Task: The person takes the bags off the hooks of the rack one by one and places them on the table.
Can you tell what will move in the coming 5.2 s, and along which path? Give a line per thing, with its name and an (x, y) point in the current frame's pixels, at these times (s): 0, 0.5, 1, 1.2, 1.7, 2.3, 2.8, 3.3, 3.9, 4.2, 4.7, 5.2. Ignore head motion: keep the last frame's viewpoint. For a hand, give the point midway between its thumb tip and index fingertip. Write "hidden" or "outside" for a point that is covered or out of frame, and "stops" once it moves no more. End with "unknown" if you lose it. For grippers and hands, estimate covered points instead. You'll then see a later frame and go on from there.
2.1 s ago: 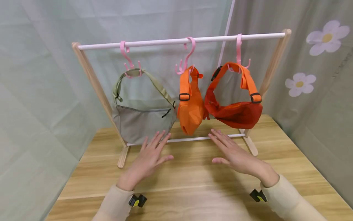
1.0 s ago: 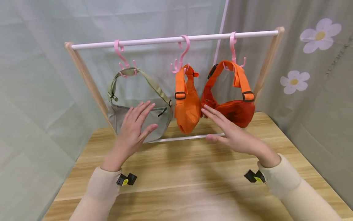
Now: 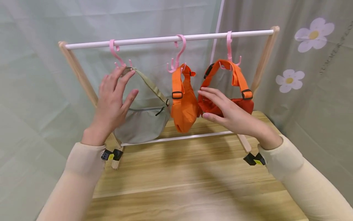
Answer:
gray-green shoulder bag: (140, 125) (140, 125) (140, 125) (140, 125) (140, 125) (140, 125) (140, 125) (135, 126) (135, 129) (138, 123) (140, 122) (137, 131)
left hand: (130, 81) (118, 63) (112, 49) (113, 47) (113, 44) stops
right hand: (194, 105) (191, 98) (176, 86) (171, 82) (161, 72) (140, 70) (130, 69) (132, 76) (135, 75) (133, 71) (126, 65) (124, 67)

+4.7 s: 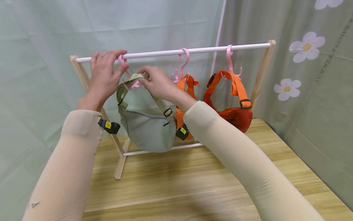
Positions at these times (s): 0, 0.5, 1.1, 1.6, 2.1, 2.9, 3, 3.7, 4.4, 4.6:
gray-green shoulder bag: (149, 131) (147, 140) (151, 139) (152, 141) (139, 143) (110, 145) (108, 145) (103, 148) (109, 162) (111, 165)
left hand: (120, 57) (120, 57) (112, 63) (117, 116) (94, 111) (60, 98) (57, 98) (40, 111) (55, 136) (58, 140)
right hand: (132, 77) (130, 79) (132, 79) (133, 77) (146, 94) (147, 129) (148, 129) (148, 134) (148, 142) (149, 145)

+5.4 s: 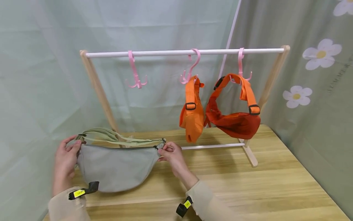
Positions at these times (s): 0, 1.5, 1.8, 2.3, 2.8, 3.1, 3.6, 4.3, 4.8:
gray-green shoulder bag: (116, 167) (128, 171) (128, 171) (131, 169) stops
left hand: (71, 139) (86, 146) (88, 147) (87, 140) (96, 132) (101, 127) (104, 121) (119, 120) (134, 116)
right hand: (154, 151) (151, 158) (152, 158) (150, 152) (142, 155) (144, 156) (157, 147) (181, 132) (202, 114)

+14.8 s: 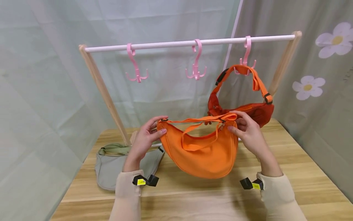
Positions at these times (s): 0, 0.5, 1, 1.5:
bright orange crescent bag: (201, 156) (203, 160) (202, 167) (203, 167)
left hand: (161, 124) (167, 128) (168, 134) (169, 138)
right hand: (223, 120) (224, 126) (220, 135) (219, 138)

